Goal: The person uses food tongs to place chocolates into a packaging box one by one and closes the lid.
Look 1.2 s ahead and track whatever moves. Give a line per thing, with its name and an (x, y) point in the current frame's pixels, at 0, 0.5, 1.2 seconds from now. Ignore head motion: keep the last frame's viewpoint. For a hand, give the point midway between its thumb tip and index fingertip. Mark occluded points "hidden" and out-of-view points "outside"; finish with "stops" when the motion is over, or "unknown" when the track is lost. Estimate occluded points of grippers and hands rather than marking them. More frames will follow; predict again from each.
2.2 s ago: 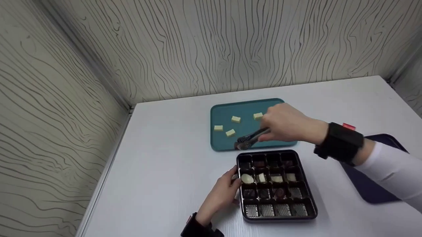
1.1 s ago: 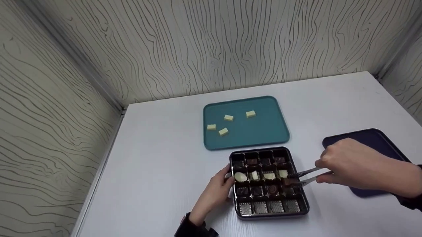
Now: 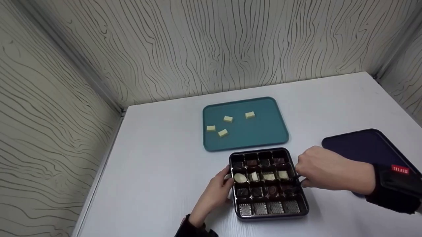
metal food tongs: (298, 180) (304, 171) (272, 116)
right hand: (312, 189) (320, 178) (285, 124)

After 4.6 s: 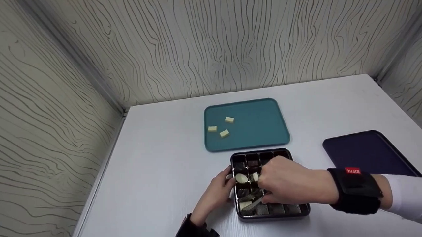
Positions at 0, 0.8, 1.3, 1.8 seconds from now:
metal food tongs: (257, 197) (253, 203) (270, 180) (262, 142)
right hand: (273, 203) (265, 204) (286, 187) (277, 151)

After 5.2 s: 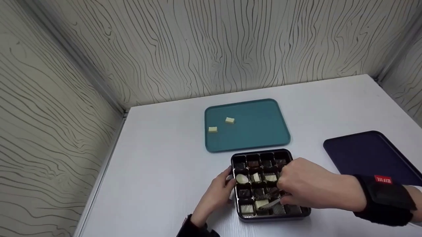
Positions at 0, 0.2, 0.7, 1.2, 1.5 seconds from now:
metal food tongs: (276, 197) (274, 198) (272, 202) (282, 166) (275, 133)
right hand: (292, 206) (289, 206) (287, 207) (296, 175) (288, 144)

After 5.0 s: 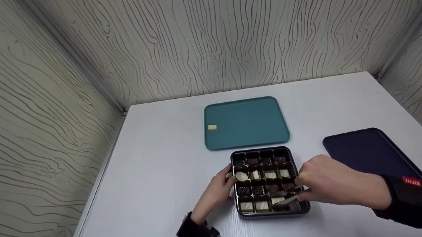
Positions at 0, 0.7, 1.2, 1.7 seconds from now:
metal food tongs: (293, 195) (292, 197) (289, 165) (240, 128)
right hand: (307, 202) (306, 202) (297, 174) (252, 136)

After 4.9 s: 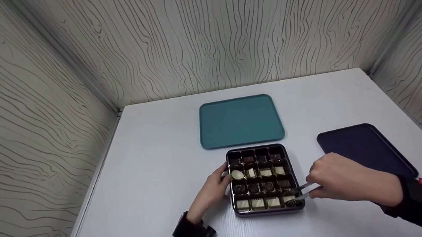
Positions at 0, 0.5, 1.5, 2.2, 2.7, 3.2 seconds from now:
metal food tongs: (307, 191) (311, 189) (288, 125) (297, 126) (293, 125) (291, 125)
right hand: (317, 198) (324, 198) (298, 134) (309, 138) (307, 150) (305, 152)

